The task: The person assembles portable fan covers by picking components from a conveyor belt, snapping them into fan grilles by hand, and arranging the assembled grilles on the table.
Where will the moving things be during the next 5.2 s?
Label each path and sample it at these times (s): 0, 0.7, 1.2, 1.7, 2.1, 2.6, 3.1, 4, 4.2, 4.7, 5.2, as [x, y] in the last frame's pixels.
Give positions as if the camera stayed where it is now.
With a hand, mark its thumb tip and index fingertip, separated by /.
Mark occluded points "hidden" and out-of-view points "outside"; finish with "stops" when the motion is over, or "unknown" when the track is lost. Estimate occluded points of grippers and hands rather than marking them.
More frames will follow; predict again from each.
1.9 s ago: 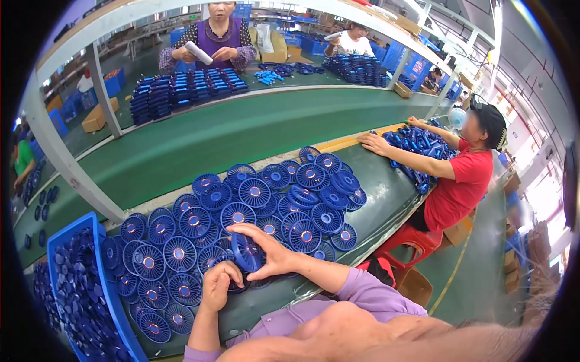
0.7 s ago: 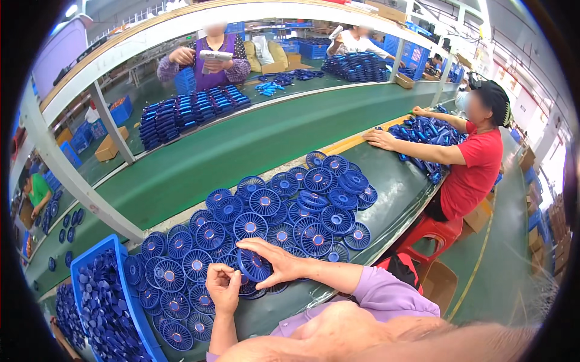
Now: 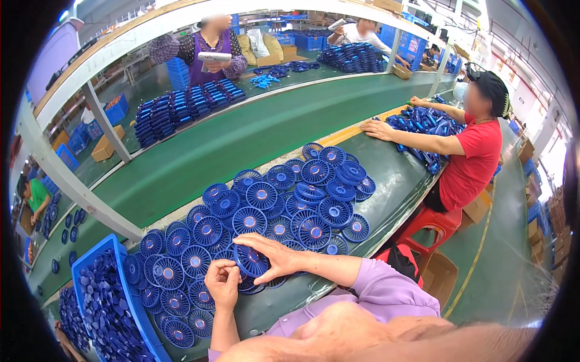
blue fan grille with copper-ringed hub: [251, 259] [251, 260] [250, 261] [251, 260] [251, 260] [252, 260] [250, 253] [206, 245] stops
round blue fan grille: hidden hidden hidden hidden hidden hidden hidden [221, 187] [214, 188] [213, 171] [229, 171]
left hand: [236, 266]/[231, 263] [237, 268]/[229, 261] [238, 268]/[230, 262] [238, 268]/[229, 261] [239, 268]/[230, 261] [235, 267]/[231, 261] [244, 265]/[228, 240] [199, 253]/[185, 238] stops

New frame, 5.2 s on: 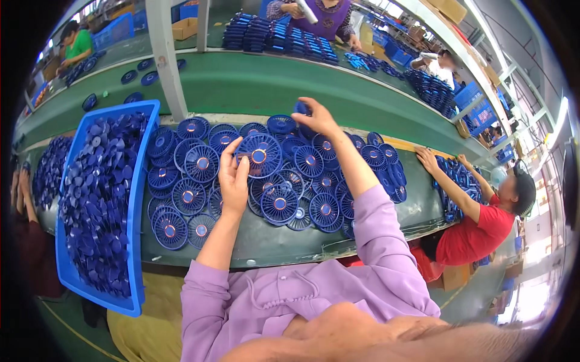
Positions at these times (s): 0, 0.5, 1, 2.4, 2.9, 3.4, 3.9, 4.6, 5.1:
blue fan grille with copper-ringed hub: [258, 156] [255, 158] [262, 158] [292, 192] [283, 205] stops
round blue fan grille: [303, 112] [275, 124] [343, 144] hidden hidden hidden hidden hidden hidden
round blue fan grille: [380, 220] [380, 220] [380, 220] [380, 220] [377, 212] [373, 212] [374, 212] [378, 212] [370, 210]
left hand: [245, 159]/[239, 140] [241, 160]/[236, 141] [247, 159]/[243, 140] [281, 181]/[284, 159] [280, 177]/[285, 164] [278, 181]/[283, 171] [272, 178]/[276, 170] [295, 198]/[301, 187] [281, 192]/[286, 184]
right hand: [291, 118]/[299, 100] [270, 135]/[270, 113] [337, 155]/[342, 132] [285, 203]/[295, 163] [363, 216]/[390, 199] [360, 214]/[386, 201] [362, 214]/[385, 199] [367, 215]/[387, 201] [359, 214]/[381, 198]

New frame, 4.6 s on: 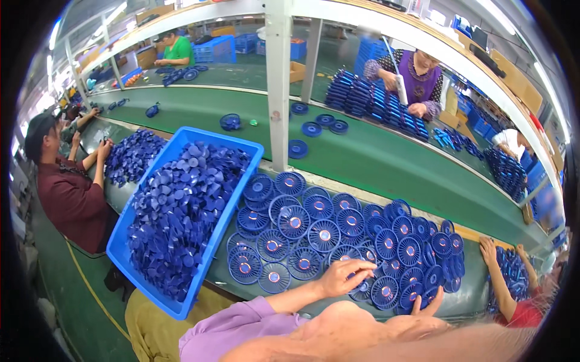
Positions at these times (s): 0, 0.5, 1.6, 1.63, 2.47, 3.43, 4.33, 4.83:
round blue fan grille: [430, 296] [424, 293] [425, 300] [424, 299] hidden hidden [359, 245] [353, 231]
blue fan housing with wired green circuit board: [230, 121] [230, 121] [230, 121] [230, 121] [269, 125] [356, 171] [354, 257] [358, 239]
left hand: [366, 272]/[374, 265] [355, 264]/[362, 258] [348, 215]/[353, 202] [341, 201]/[344, 188] [282, 135]/[274, 123] [345, 162]/[344, 159] [344, 215]/[361, 214] [351, 233]/[344, 215]
right hand: [419, 297]/[441, 287] [413, 294]/[436, 284] [412, 302]/[436, 290] [411, 302]/[436, 289] [415, 301]/[437, 292] [429, 287]/[454, 276] [350, 258]/[356, 220] [354, 224]/[343, 205]

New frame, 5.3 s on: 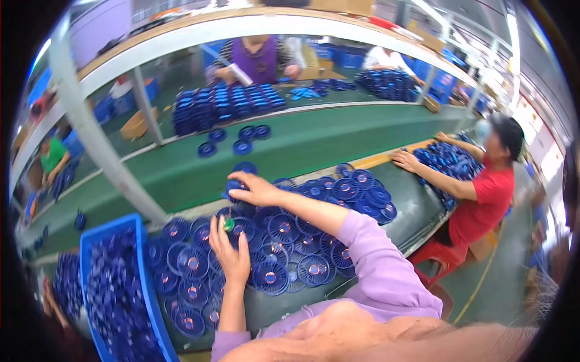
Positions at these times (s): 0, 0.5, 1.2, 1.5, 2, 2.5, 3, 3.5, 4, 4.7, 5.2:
round blue fan grille: [237, 189] [373, 139] stops
blue fan housing with wired green circuit board: [237, 193] [373, 140] stops
bunch of blue fan grilles: [261, 132] [261, 132] [267, 124] [268, 144] [260, 144] [248, 127] [260, 135] [243, 143] [303, 150] [289, 158] [237, 182]
left hand: [241, 235]/[222, 219] [258, 253]/[258, 245] [259, 261]/[260, 255] [258, 258]/[260, 248] [269, 258]/[267, 247] [267, 250]/[263, 240] [268, 251]/[267, 242] [263, 254]/[262, 247] [259, 252]/[260, 247] [252, 250]/[254, 245] [232, 242]/[224, 228]
right hand: [233, 193]/[232, 177] [282, 133]/[293, 121] [271, 125]/[276, 119] [268, 142]/[273, 135] [270, 134]/[270, 136] [253, 122]/[259, 122] [256, 131]/[258, 126] [245, 141]/[252, 133] [303, 147]/[311, 141] [289, 153]/[294, 153] [245, 178]/[246, 153]

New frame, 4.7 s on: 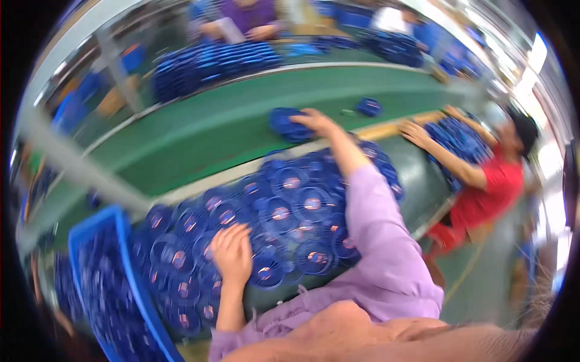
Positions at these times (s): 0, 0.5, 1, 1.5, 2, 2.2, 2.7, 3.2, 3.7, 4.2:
bunch of blue fan grilles: [291, 124] [225, 168] [134, 264] [174, 214] [413, 159] [425, 172] [419, 189] [409, 191] stops
blue fan housing with motor: [93, 198] [93, 198] [93, 198] [93, 198] [93, 198] [93, 198] [93, 198] [93, 198] [93, 198] [133, 169]
left hand: [247, 236]/[249, 231] [223, 233]/[213, 216] [143, 284]/[131, 271] [158, 305]/[148, 293] [180, 281]/[173, 267] [195, 263]/[189, 249] [212, 246]/[207, 230] [216, 246]/[212, 234] [188, 185]/[178, 169] [152, 169]/[145, 163]
right hand: [291, 117]/[296, 116] [238, 152]/[239, 121] [159, 226]/[134, 201] [196, 194]/[189, 157] [411, 160]/[426, 144] [419, 174]/[430, 158] [412, 183]/[418, 170] [410, 171]/[415, 165] [356, 193]/[361, 169] [334, 205]/[337, 180]

